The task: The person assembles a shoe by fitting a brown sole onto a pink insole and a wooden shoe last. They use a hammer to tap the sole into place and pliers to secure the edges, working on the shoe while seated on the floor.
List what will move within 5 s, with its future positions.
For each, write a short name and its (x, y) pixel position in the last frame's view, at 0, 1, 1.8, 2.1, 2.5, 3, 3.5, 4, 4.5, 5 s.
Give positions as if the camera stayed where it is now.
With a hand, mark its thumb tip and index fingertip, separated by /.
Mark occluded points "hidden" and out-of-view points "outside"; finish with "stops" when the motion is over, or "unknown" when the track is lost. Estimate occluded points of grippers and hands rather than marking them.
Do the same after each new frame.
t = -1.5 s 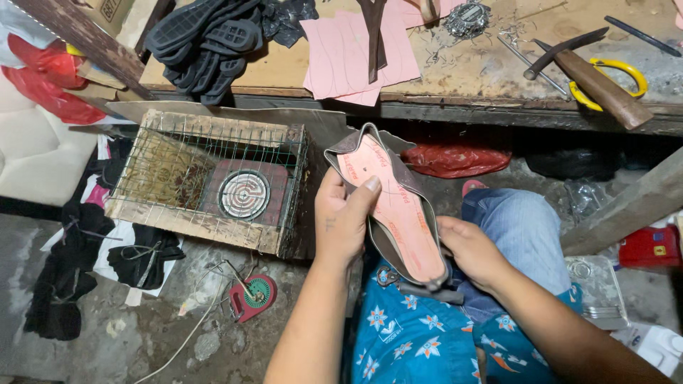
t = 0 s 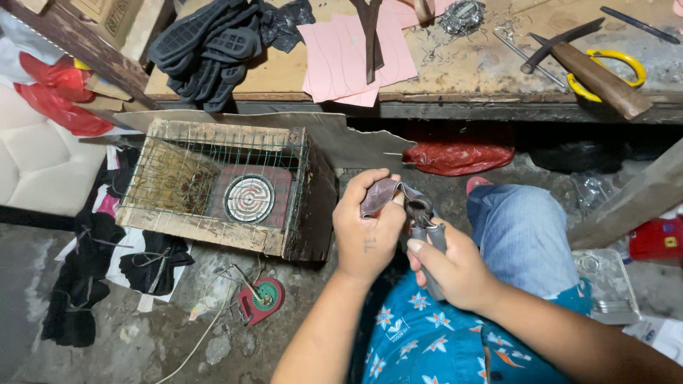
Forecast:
brown shoe upper on last with pink insole: (391, 205) (422, 230) (458, 189) (459, 194) (451, 196) (420, 194) (415, 207) (437, 209) (414, 197) (422, 208)
gray-handled lasting pliers: (429, 243) (492, 259) (506, 223) (486, 221) (492, 209) (458, 214) (454, 215) (481, 219) (446, 208) (448, 236)
left hand: (396, 197)/(386, 175) (433, 241)/(436, 207) (449, 189)/(447, 157) (448, 207)/(460, 164) (444, 207)/(449, 168) (419, 203)/(412, 169) (404, 195)/(408, 173) (431, 208)/(433, 179) (406, 186)/(407, 169) (414, 204)/(420, 185)
right hand: (416, 245)/(411, 243) (473, 259)/(464, 258) (509, 222)/(470, 208) (482, 236)/(458, 221) (488, 229)/(483, 176) (444, 218)/(450, 195) (448, 234)/(435, 196) (476, 242)/(474, 210) (436, 217)/(440, 187) (439, 264)/(449, 231)

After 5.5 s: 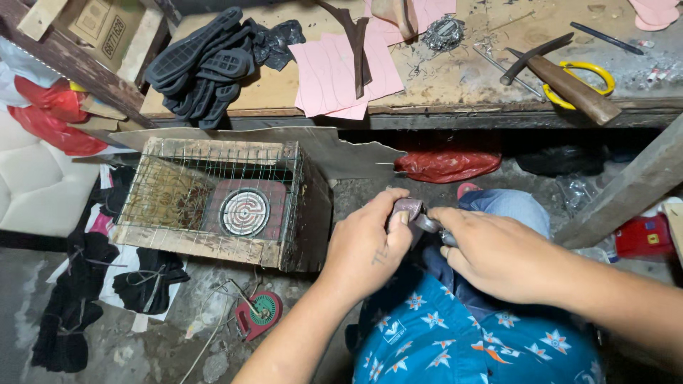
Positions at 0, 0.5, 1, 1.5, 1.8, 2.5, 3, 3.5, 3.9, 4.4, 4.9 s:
gray-handled lasting pliers: (448, 238) (431, 233) (428, 250) (448, 241) (434, 241) (434, 248) (431, 245) (426, 254) (449, 249) (430, 261) (438, 251)
left hand: (404, 216)/(405, 194) (395, 209)/(396, 191) (398, 214)/(399, 198) (407, 227)/(406, 209) (400, 220)/(400, 205) (393, 218)/(391, 207) (397, 221)/(393, 206) (397, 218)/(392, 209) (406, 234)/(398, 222) (401, 225)/(399, 210) (401, 235)/(388, 226)
right hand: (444, 254)/(430, 214) (420, 238)/(423, 213) (426, 274)/(421, 258) (445, 263)/(446, 233) (426, 247)/(427, 223) (428, 268)/(414, 240) (421, 253)/(425, 231) (427, 277)/(416, 257) (440, 267)/(444, 243) (430, 281)/(426, 260) (435, 272)/(438, 247)

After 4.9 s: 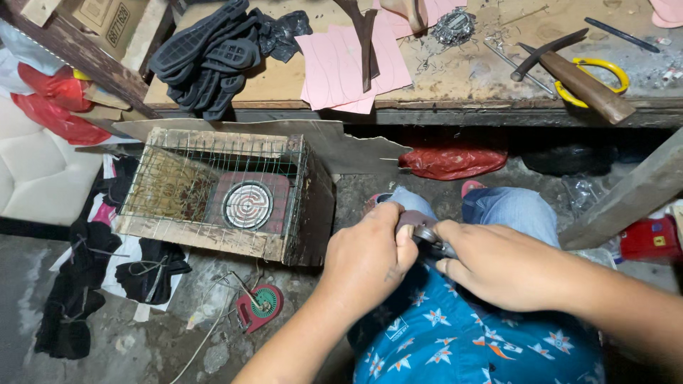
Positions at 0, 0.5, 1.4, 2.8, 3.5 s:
gray-handled lasting pliers: (444, 249) (428, 263) (426, 260) (445, 263) (440, 254)
left hand: (407, 231)/(394, 222) (402, 227)/(399, 211) (399, 226)/(396, 208) (411, 244)/(397, 232) (403, 236)/(397, 220)
right hand: (441, 269)/(444, 245) (428, 283)/(431, 260) (430, 275)/(435, 253) (445, 282)/(447, 262) (428, 274)/(431, 260)

